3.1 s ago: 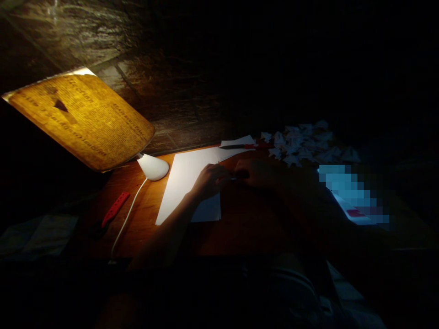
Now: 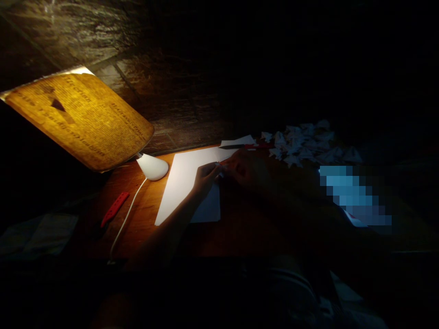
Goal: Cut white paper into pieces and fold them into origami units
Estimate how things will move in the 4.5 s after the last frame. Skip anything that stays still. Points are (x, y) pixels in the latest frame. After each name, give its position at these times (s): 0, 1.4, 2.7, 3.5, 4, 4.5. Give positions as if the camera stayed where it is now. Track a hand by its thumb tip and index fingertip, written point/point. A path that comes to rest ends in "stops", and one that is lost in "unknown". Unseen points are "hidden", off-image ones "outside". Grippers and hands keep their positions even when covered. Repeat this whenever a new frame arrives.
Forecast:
left hand: (224, 164)/(222, 175) (227, 174)/(226, 176) (220, 171)/(222, 168) (227, 175)/(225, 182) (226, 178)/(222, 185) (228, 178)/(221, 187)
right hand: (225, 168)/(224, 163) (226, 173)/(225, 176) (226, 167)/(231, 170) (226, 173)/(230, 174) (222, 175)/(229, 178) (221, 176)/(230, 179)

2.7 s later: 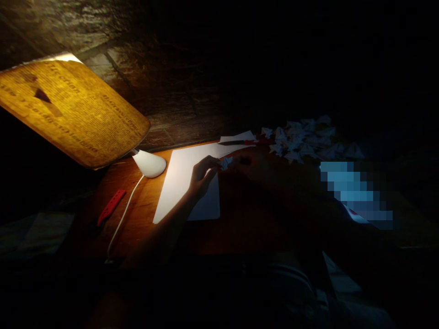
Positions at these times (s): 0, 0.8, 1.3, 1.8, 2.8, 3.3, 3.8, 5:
left hand: (219, 167)/(222, 165) (227, 171)/(225, 179) (226, 175)/(222, 182) (228, 175)/(221, 184) (228, 173)/(220, 188) (227, 172)/(218, 187) (226, 171)/(218, 188) (227, 169)/(224, 184)
right hand: (226, 163)/(230, 166) (226, 169)/(230, 171) (222, 172)/(229, 175) (221, 173)/(230, 176) (222, 174)/(226, 182) (223, 173)/(228, 182) (222, 172)/(225, 181) (223, 170)/(230, 180)

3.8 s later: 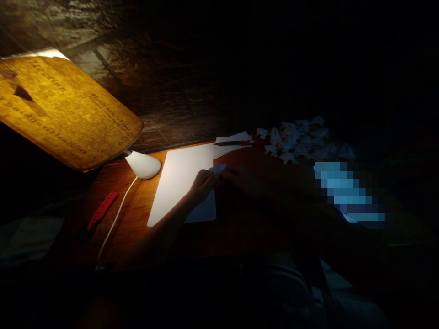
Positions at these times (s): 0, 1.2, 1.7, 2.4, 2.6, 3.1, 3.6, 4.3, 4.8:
left hand: (222, 172)/(213, 189) (222, 171)/(220, 185) (220, 170)/(218, 185) (209, 164)/(215, 172) (220, 170)/(215, 172) (221, 172)/(217, 164) (221, 173)/(214, 167) (219, 175)/(211, 167) (221, 169)/(216, 161)
right hand: (217, 173)/(221, 182) (218, 172)/(225, 181) (217, 172)/(225, 182) (218, 178)/(227, 185) (216, 175)/(222, 184) (221, 169)/(221, 170) (220, 173)/(221, 171) (220, 175)/(222, 175) (221, 171)/(222, 170)

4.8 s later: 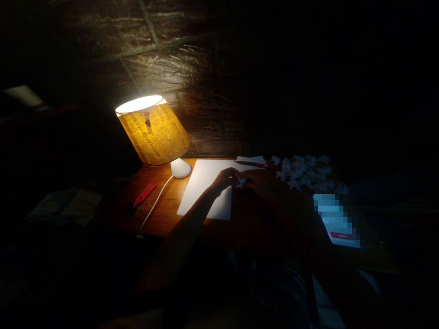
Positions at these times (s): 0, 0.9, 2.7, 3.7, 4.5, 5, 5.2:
left hand: (241, 183)/(238, 175) (246, 178)/(242, 177) (247, 177)/(240, 181) (244, 174)/(239, 181) (247, 177)/(239, 182) stops

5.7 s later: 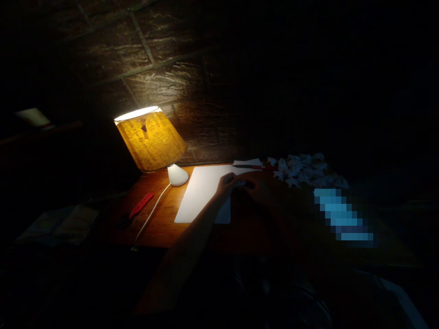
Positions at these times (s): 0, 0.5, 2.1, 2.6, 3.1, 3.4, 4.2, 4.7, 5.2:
white origami paper star: (241, 183) (241, 179) (242, 179) (242, 177) (242, 178) (241, 177) (267, 183) (316, 184) (291, 181)
right hand: (239, 187)/(238, 185) (241, 181)/(241, 179) (245, 179)/(245, 181) (247, 179)/(246, 180) unknown

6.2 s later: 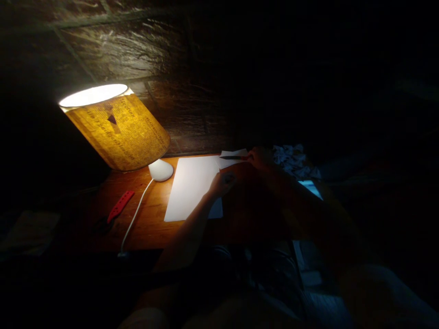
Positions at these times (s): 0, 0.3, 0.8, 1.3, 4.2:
white origami paper star: (252, 154) (250, 155) (260, 153) hidden (271, 156)
left hand: (235, 181)/(234, 184) (236, 181)/(235, 183) (236, 180)/(236, 182) (235, 180)/(236, 182) (192, 217)/(194, 208)
right hand: (248, 158)/(247, 158) (246, 159)/(245, 154) (261, 163)/(263, 150) unknown

